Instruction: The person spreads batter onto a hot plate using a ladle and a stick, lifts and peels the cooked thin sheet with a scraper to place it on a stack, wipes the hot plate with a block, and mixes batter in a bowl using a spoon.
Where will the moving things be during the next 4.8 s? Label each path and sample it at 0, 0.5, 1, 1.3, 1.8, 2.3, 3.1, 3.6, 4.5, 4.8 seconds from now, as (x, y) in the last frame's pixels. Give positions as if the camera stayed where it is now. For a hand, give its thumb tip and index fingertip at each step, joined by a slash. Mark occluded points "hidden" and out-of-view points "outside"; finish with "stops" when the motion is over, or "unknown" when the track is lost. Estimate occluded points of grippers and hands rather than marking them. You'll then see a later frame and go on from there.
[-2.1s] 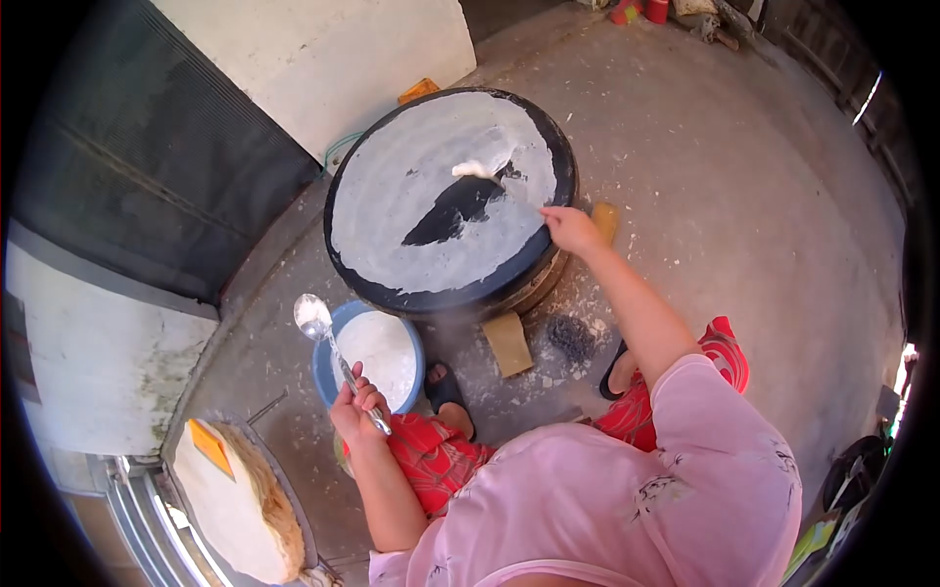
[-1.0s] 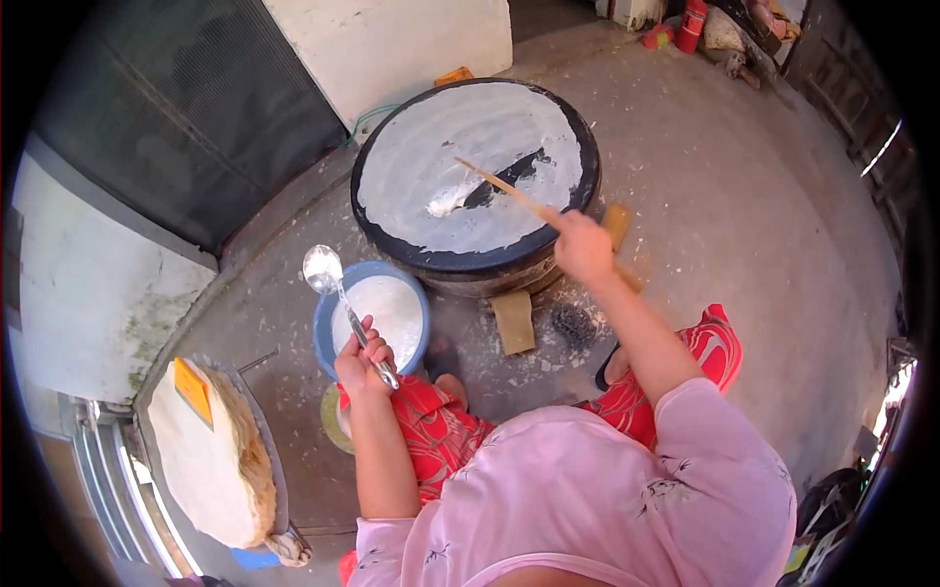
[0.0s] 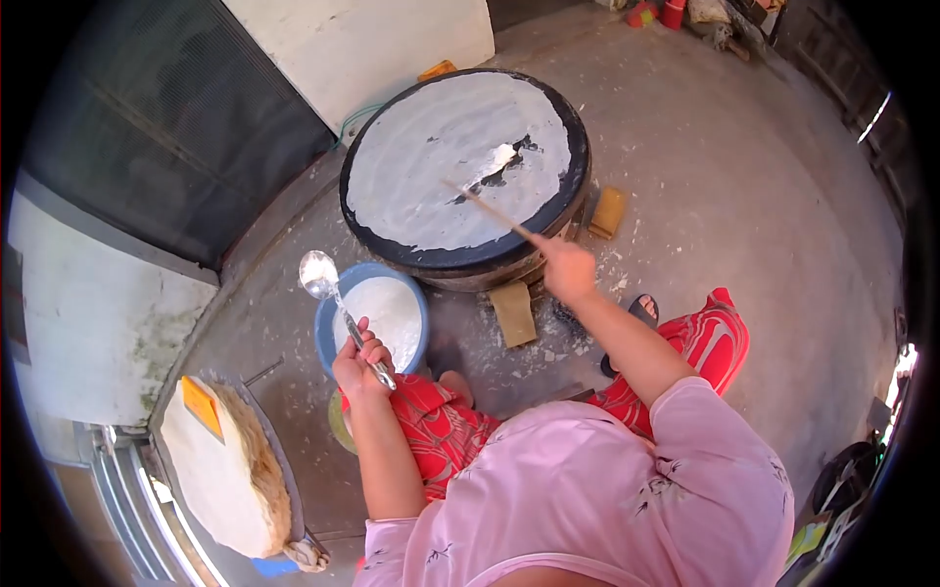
metal ladle: (339, 307) (345, 303) (351, 298) (369, 282) (424, 263) (431, 251) (325, 303) (375, 349) (342, 338) (342, 338)
wooden spreading stick: (514, 226) (573, 181) (550, 207) (541, 227) (515, 251) (520, 252) (463, 322) (503, 219) (474, 191) (461, 209)
right hand: (555, 258)/(538, 236) (595, 212)/(593, 200) (583, 231)/(574, 223) (570, 248)/(564, 237) (543, 272)/(535, 257) (540, 284)/(536, 271) (497, 337)/(486, 319) (527, 254)/(518, 225) (504, 205)/(492, 196) (498, 222)/(488, 210)

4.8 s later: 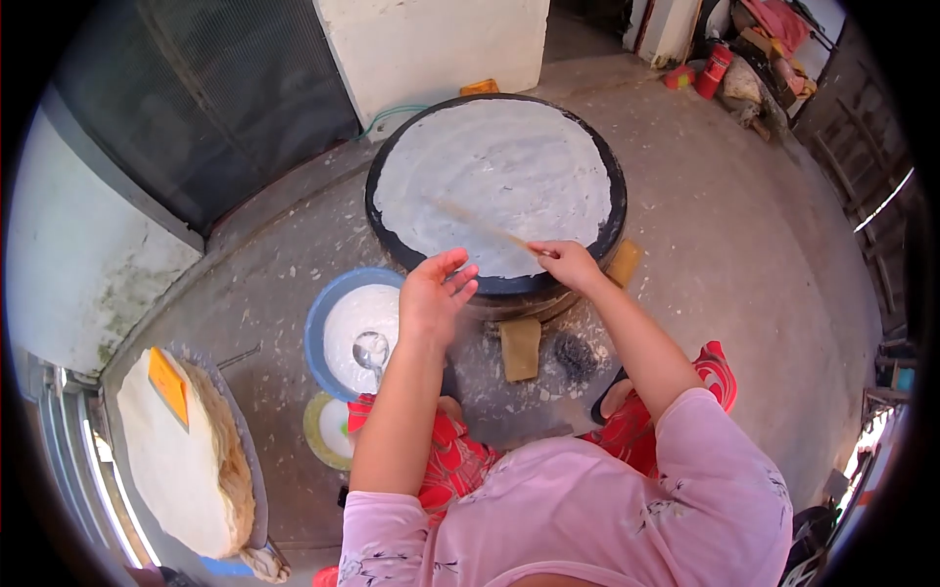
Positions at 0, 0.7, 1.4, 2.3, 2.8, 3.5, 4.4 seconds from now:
wooden spreading stick: (507, 238) (551, 208) (554, 251) (568, 259) (586, 296) (590, 265) (579, 273)
right hand: (543, 260)/(533, 245) (571, 241)/(561, 226) (579, 297)/(577, 267) (595, 297)/(588, 278) (606, 316)/(596, 299) (607, 306)/(605, 287) (592, 325)/(589, 300)

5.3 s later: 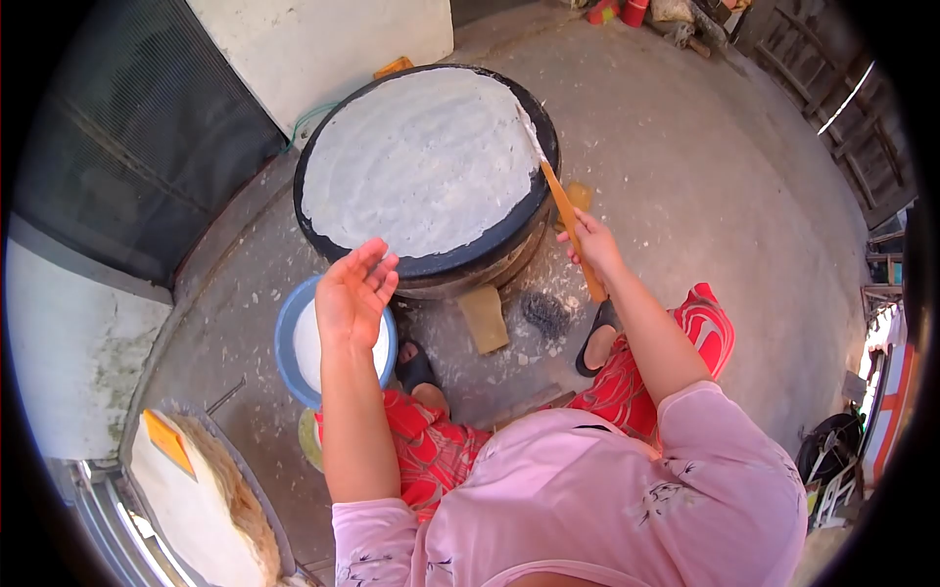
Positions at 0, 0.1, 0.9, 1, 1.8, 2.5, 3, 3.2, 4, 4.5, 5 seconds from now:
wooden spreading stick: (560, 200) (557, 194) (559, 191) (570, 186) (392, 172) (354, 140) (356, 155) (370, 164) (442, 175) (435, 168) (362, 318)
left hand: (355, 252)/(376, 244) (355, 252)/(376, 243) (366, 251)/(384, 243) (367, 251)/(385, 244) (381, 249)/(397, 242) (376, 241)/(395, 234) (373, 244)/(391, 234) stops
right hand: (577, 222)/(570, 208) (572, 209)/(562, 196) (570, 210)/(564, 196) (579, 213)/(579, 195) (426, 192)/(415, 183) (373, 155)/(375, 154) (380, 165)/(373, 161) (401, 175)/(390, 170) (483, 209)/(472, 199) (467, 203)/(463, 191) (400, 342)/(391, 326)

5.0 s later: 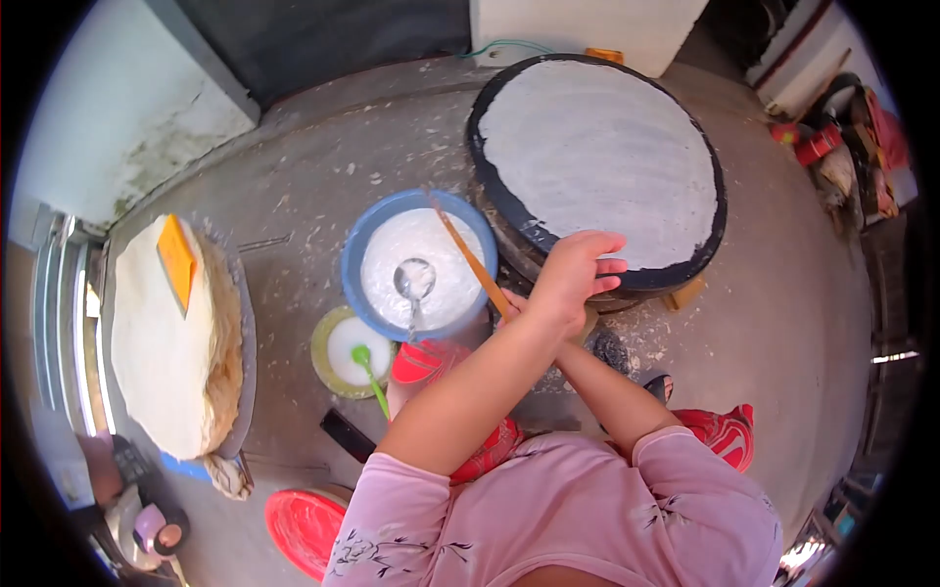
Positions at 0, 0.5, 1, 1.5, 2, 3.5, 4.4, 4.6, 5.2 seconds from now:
orange plastic scraper: (176, 261) (176, 261) (171, 249) (177, 206) (589, 318) (621, 53) (635, 117) (749, 190) (594, 339)
left hand: (613, 237)/(617, 238) (443, 164)/(449, 147) (186, 268)/(190, 271) (163, 255)/(163, 251) (528, 374)/(551, 336) (500, 264)/(474, 247) (456, 369)/(436, 339) (423, 389)/(411, 363) (434, 392)/(428, 359)
right hand: (505, 313)/(500, 291) (540, 376)/(538, 364) (571, 386)/(569, 374) (559, 361)/(563, 348) (616, 346)/(625, 319) (634, 53)/(627, 33) (655, 136)/(665, 118) (753, 193)/(762, 190) (618, 349)/(630, 319)

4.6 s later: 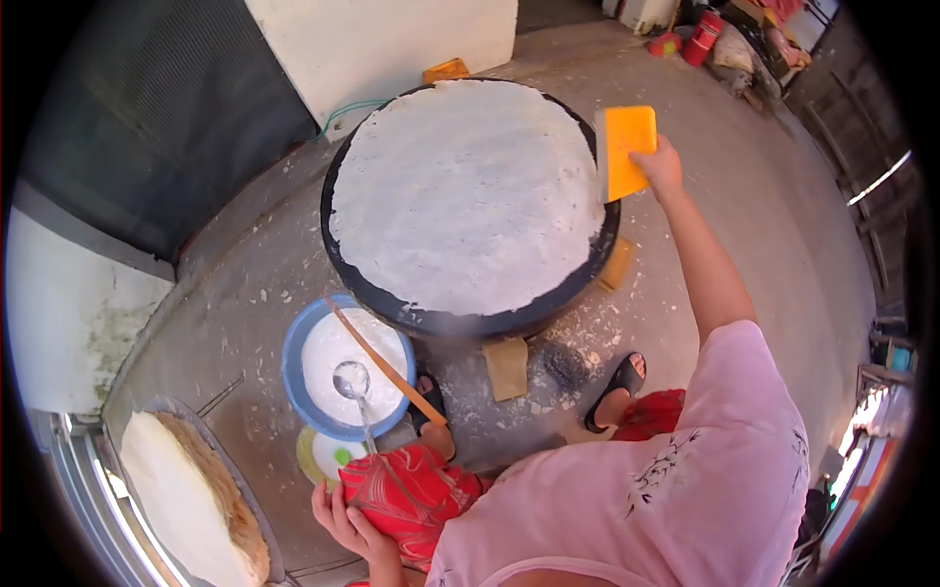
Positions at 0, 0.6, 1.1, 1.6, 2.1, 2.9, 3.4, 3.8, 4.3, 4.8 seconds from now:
orange plastic scraper: (626, 151) (492, 401) (414, 339) (298, 171) (493, 353) (519, 347) (433, 211) (499, 362) (549, 349) (464, 284)
thin round pancake sheet: (467, 197) (467, 197) (467, 197) (467, 197) (467, 197) (468, 153) (467, 138) (442, 193) (455, 223) (248, 257)
left hand: (352, 509)/(340, 488) (359, 510)/(347, 485) (358, 504)/(344, 480) (355, 493)/(340, 468) (359, 405)/(340, 376) (388, 203)/(385, 195) (411, 137)/(409, 132) (389, 276)/(398, 255) (378, 310)/(374, 310) (93, 296)/(92, 288)
right hand: (632, 150)/(644, 140) (522, 404)/(526, 370) (449, 355)/(426, 345) (311, 190)/(315, 183) (524, 371)/(514, 352) (560, 368)/(544, 343) (464, 225)/(455, 216) (541, 370)/(521, 350) (598, 353)/(574, 329) (423, 209)/(434, 110)

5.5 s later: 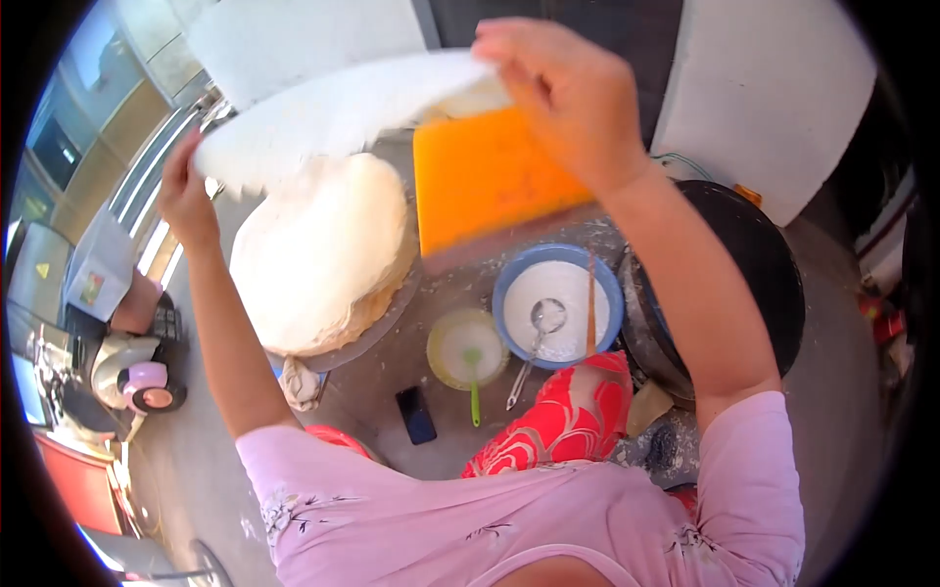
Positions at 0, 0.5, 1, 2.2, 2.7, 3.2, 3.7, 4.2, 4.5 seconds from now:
orange plastic scraper: (496, 183) (538, 311) (623, 276) (335, 274) (351, 290) stops
thin round pancake sheet: (345, 114) (320, 253) (315, 239) stops
tan wiping pad: (648, 408) (648, 408) (648, 408) (648, 408) (648, 408) (685, 418) (757, 405) (740, 414) (749, 411)
left hand: (197, 155)/(196, 136) (268, 343)/(271, 334) (280, 327)/(276, 316) (315, 298)/(319, 300) (358, 329)/(356, 324) (561, 379)/(554, 348) (627, 372)/(617, 346) (650, 371)/(640, 347) (648, 371)/(642, 347)
right hand: (503, 70)/(491, 55) (528, 246)/(527, 203) (632, 245)/(618, 257) (623, 320)/(617, 315) (636, 424)/(661, 425) (667, 418)/(688, 429) (745, 415)/(757, 409) (730, 427)/(729, 425) (739, 424)/(745, 418)

